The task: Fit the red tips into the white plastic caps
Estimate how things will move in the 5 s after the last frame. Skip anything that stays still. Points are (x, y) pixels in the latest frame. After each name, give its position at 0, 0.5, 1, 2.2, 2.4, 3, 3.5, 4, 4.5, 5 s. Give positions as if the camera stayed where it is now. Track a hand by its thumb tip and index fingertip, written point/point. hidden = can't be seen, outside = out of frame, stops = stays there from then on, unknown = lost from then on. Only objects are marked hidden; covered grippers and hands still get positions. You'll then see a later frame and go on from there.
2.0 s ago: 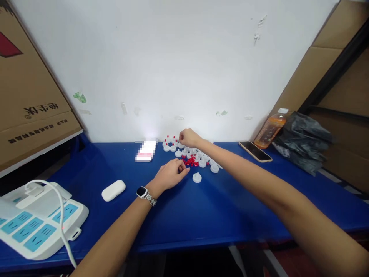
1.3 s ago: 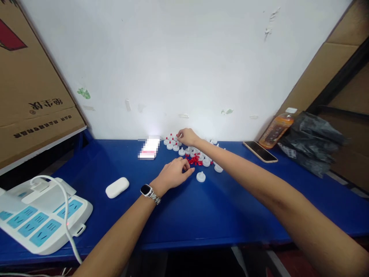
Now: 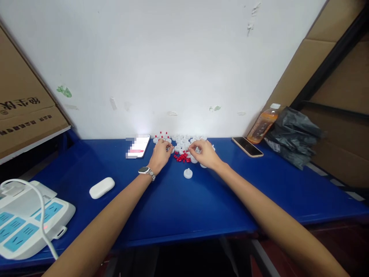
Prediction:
white plastic cap: (171, 149) (168, 160) (163, 157) (174, 161) (174, 162) (170, 157) (171, 157) (179, 153) (185, 149) (175, 148)
left hand: (174, 146)/(173, 148) (171, 154)/(172, 159) (166, 159)/(168, 154) (174, 166)/(178, 158) (173, 167)/(178, 159) (175, 159)/(179, 152) (167, 146)/(174, 154) (166, 143)/(175, 150) (171, 151)/(169, 163) (174, 162)/(166, 170)
right hand: (191, 149)/(189, 152) (181, 151)/(179, 152) (178, 153)/(177, 153) (181, 162)/(177, 163) (179, 163)/(175, 164) (173, 156)/(181, 158) (171, 156)/(179, 164) (172, 155)/(175, 164) (184, 142)/(184, 149) (169, 142)/(172, 142)

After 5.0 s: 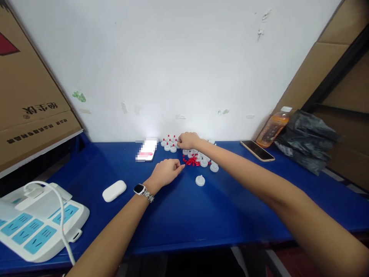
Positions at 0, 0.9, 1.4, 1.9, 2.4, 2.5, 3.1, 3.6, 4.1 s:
white plastic cap: hidden (184, 145) (179, 156) (173, 160) (173, 160) (173, 161) (182, 165) stops
small red tip: hidden hidden hidden hidden (180, 148) (182, 148) (191, 159) (189, 162) (191, 164)
left hand: (185, 165)/(177, 173) (186, 164)/(179, 169) (185, 158)/(181, 160) (180, 157)/(174, 165) (180, 158)/(174, 165) (182, 160)/(175, 165) (192, 166)/(184, 170) stops
right hand: (179, 145)/(181, 145) (185, 146)/(188, 148) (179, 148)/(183, 155) (187, 154)/(182, 155) (183, 154)/(182, 153) (184, 151)/(182, 150) (192, 162)/(193, 160) (191, 164)/(189, 162) (193, 165)/(193, 164)

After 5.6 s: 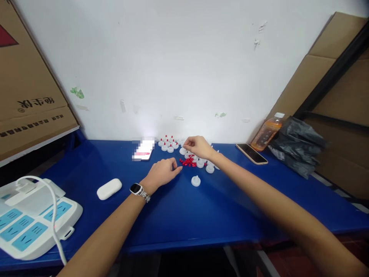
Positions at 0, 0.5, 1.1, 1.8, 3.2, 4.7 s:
white plastic cap: (184, 146) (175, 145) (174, 144) hidden hidden hidden
white plastic cap: hidden hidden hidden (181, 142) (188, 163) (185, 165)
left hand: (182, 167)/(175, 170) (183, 168)/(175, 172) (183, 168)/(176, 172) (184, 167)/(176, 172) (191, 163)/(192, 169) (189, 168)/(187, 169)
right hand: (184, 147)/(185, 148) (175, 143)/(177, 141) (178, 144)/(177, 146) (180, 138)/(181, 139) (197, 164)/(197, 164) (197, 166)/(197, 166)

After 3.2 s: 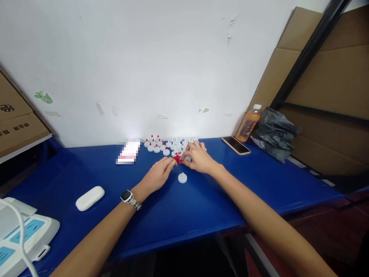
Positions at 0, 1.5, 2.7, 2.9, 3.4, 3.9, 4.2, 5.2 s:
small red tip: hidden hidden (192, 162) (175, 156) (172, 159) (174, 163) stops
left hand: (175, 162)/(177, 168) (175, 167)/(174, 168) (178, 169)/(177, 171) (176, 166)/(175, 168) (175, 164)/(174, 162) (174, 165)/(174, 164) (176, 164)/(173, 163) (178, 163)/(172, 165)
right hand: (183, 162)/(183, 161) (183, 163)/(184, 164) (194, 165)/(189, 163) (177, 156)/(174, 156) (174, 160)/(172, 159) (174, 163)/(176, 163) stops

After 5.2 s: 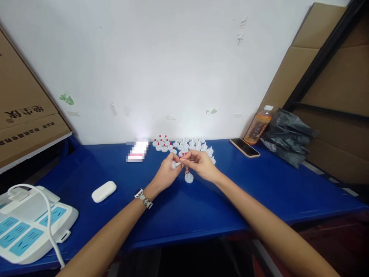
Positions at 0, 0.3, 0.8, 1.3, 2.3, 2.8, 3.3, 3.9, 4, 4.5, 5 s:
white plastic cap: (175, 165) (175, 164) (175, 164) (173, 165) (171, 141) (171, 141) hidden hidden hidden hidden hidden
small red tip: (180, 162) (182, 161) (181, 160) (177, 163) (171, 137) (171, 137) hidden hidden hidden hidden hidden
white plastic cap: hidden hidden hidden hidden hidden hidden (176, 144) (174, 156) (175, 161) (175, 165) (175, 165)
left hand: (185, 162)/(179, 164) (183, 163)/(179, 163) (181, 163)/(178, 162) (180, 165)/(179, 160) (183, 169)/(176, 174) (184, 169)/(176, 173) (184, 170)/(177, 174) (182, 162)/(175, 148) (182, 162)/(180, 158) (181, 165)/(180, 167) (179, 165)/(180, 167)
right hand: (181, 161)/(183, 162) (183, 159)/(184, 160) (181, 160)/(182, 161) (178, 163)/(180, 165) (172, 138)/(171, 138) (174, 138)/(171, 138) (176, 141)/(176, 142) (177, 152)/(178, 154) (177, 155)/(178, 159) (190, 163)/(189, 162) (188, 161)/(188, 161)

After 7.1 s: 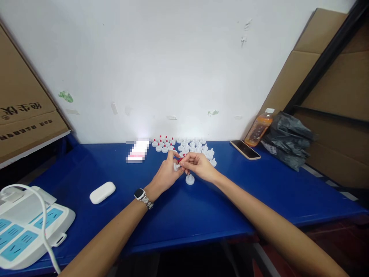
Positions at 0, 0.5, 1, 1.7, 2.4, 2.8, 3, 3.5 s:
white plastic cap: (176, 166) (178, 141) (174, 142) (175, 142) (173, 144) stops
small red tip: (180, 163) (179, 136) (174, 138) (175, 137) (172, 140) stops
left hand: (186, 167)/(181, 159) (184, 170)/(178, 174) (185, 171)/(178, 176) (185, 172)/(179, 176) (185, 172)/(179, 177) (185, 172)/(179, 176) (185, 172)/(179, 176) (180, 159)/(176, 156)
right hand: (180, 165)/(183, 166) (180, 137)/(180, 138) (176, 138)/(175, 140) (177, 139)/(176, 141) (172, 140)/(172, 140) (181, 136)/(182, 136) stops

